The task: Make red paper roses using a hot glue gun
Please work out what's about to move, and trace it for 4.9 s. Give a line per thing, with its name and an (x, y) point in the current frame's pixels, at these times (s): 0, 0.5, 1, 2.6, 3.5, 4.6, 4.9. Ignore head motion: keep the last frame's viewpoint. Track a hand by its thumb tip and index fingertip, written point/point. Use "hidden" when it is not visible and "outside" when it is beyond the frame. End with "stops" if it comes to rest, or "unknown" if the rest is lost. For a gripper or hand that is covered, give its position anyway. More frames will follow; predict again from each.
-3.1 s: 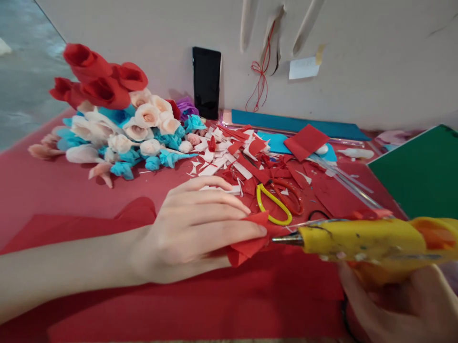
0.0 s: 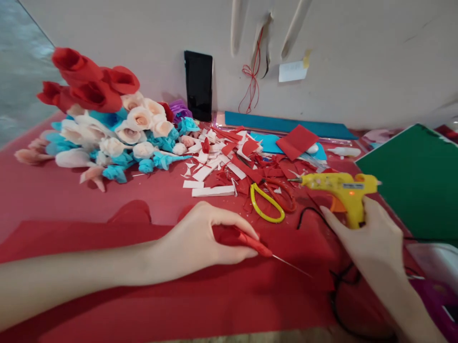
yellow hot glue gun: (343, 190) (328, 198) (336, 201) stops
rolled red paper rose cone: (245, 240) (243, 242) (245, 249) (244, 237) (252, 225) (254, 218) (252, 222)
left hand: (253, 249)/(259, 241) (249, 249)/(258, 239) (247, 256)/(258, 244) (230, 254)/(253, 250) (253, 257)/(265, 205) (253, 243)/(258, 237) (255, 253)/(262, 234)
right hand: (326, 207)/(351, 216) (337, 208)/(347, 201) unknown

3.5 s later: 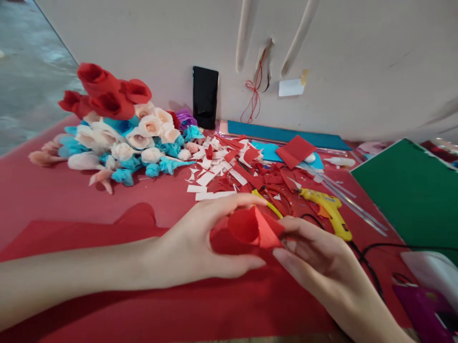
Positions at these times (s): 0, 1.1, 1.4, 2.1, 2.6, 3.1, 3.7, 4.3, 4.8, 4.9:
rolled red paper rose cone: (256, 227) (258, 221) (255, 225) (256, 224) (259, 223) (257, 225) (259, 221) (256, 223) (264, 212) (265, 208)
left hand: (257, 256)/(268, 209) (256, 243)/(261, 238) (259, 252)/(265, 235) (255, 245)/(265, 240) (254, 245)/(250, 211) (246, 246)/(262, 245) (250, 239)/(252, 246) (250, 239)/(256, 241) (240, 227)/(245, 237) (242, 227)/(249, 238)
right hand: (273, 245)/(270, 236) (260, 242)/(257, 237) (261, 251)/(260, 242) (255, 252)/(260, 250) (259, 248)/(265, 248) (256, 255)/(260, 253) (258, 246)/(267, 250) (255, 250)/(262, 251) (266, 233)/(271, 234) (267, 230)/(272, 232)

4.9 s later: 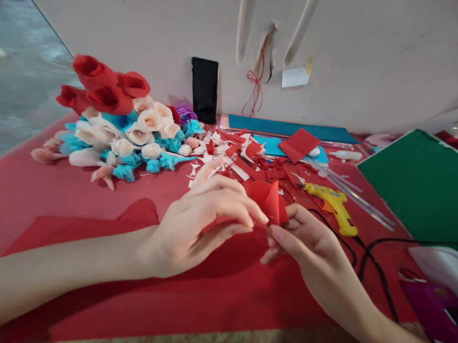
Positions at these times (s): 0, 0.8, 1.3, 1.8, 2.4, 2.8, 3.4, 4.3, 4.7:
rolled red paper rose cone: (268, 202) (273, 191) (274, 189) (273, 188) (273, 189) (270, 188) (245, 209) (236, 214) (241, 220)
left hand: (244, 221)/(251, 233) (252, 215)/(258, 221) (246, 203)/(254, 228) (244, 219)/(259, 226) (252, 223)/(255, 225) (241, 186)/(235, 202) (234, 177)/(242, 175) (251, 224)/(251, 215) (253, 229)/(251, 223)
right hand: (271, 225)/(276, 227) (277, 210)/(279, 214) (279, 210)/(277, 212) (277, 209)/(277, 211) (279, 208)/(278, 211) (278, 209)/(275, 210) (264, 224)/(262, 217) (300, 207)/(296, 211) (275, 231)/(268, 226)

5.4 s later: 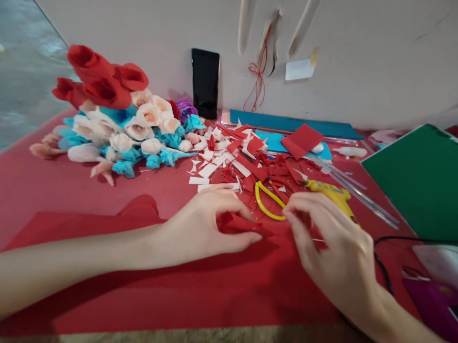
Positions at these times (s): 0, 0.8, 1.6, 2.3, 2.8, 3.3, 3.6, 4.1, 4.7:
rolled red paper rose cone: (238, 224) (245, 228) (237, 236) (224, 277) (366, 161) (368, 144) (361, 148) (251, 209) (245, 230)
left hand: (258, 233)/(254, 228) (255, 232)/(253, 225) (269, 253)/(262, 241) (257, 219)/(252, 226) (246, 190)/(240, 193) (227, 166)/(212, 174) (224, 166)/(222, 161) (233, 175)/(249, 175) (255, 241)/(261, 225)
right hand: (292, 210)/(286, 212) (261, 237)/(260, 234) (251, 276)/(236, 266) (252, 278)/(235, 261) (331, 189)/(317, 186) (373, 157)/(354, 167) (369, 160)/(352, 176) (268, 228)/(269, 226) (264, 241)/(259, 240)

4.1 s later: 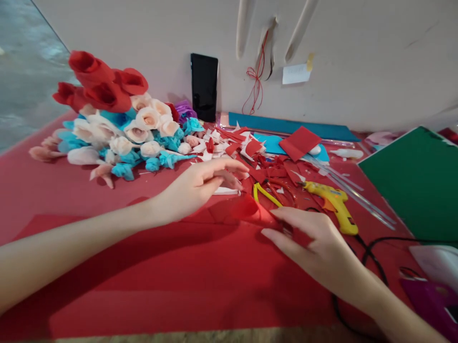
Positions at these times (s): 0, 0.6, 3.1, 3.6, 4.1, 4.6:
yellow hot glue gun: (333, 198) (333, 198) hidden (355, 181) (348, 183) (356, 182)
rolled red paper rose cone: (248, 211) (243, 232) (233, 178) (235, 185) (232, 182) (249, 172)
left hand: (231, 178)/(247, 178) (252, 242)/(259, 227) (240, 182)/(239, 176) (243, 190)/(240, 184) (239, 184)/(237, 179) (252, 176)/(250, 172)
right hand: (266, 230)/(266, 228) (262, 242)/(257, 241) unknown

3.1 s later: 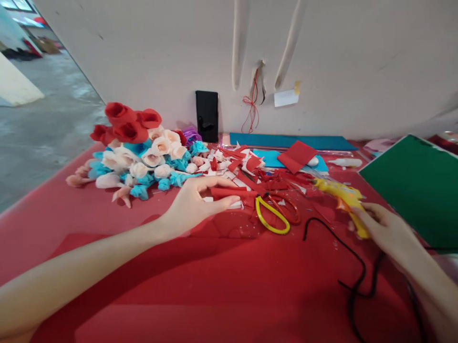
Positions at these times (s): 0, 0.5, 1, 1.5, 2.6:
yellow hot glue gun: hidden (345, 191) (342, 193) (350, 192) (336, 215)
rolled red paper rose cone: (233, 194) (235, 201) (233, 197) (249, 188) (242, 215)
left hand: (239, 198)/(238, 193) (243, 204)/(240, 199) (239, 200)/(237, 194) (251, 191)/(250, 187) (257, 219)/(257, 207)

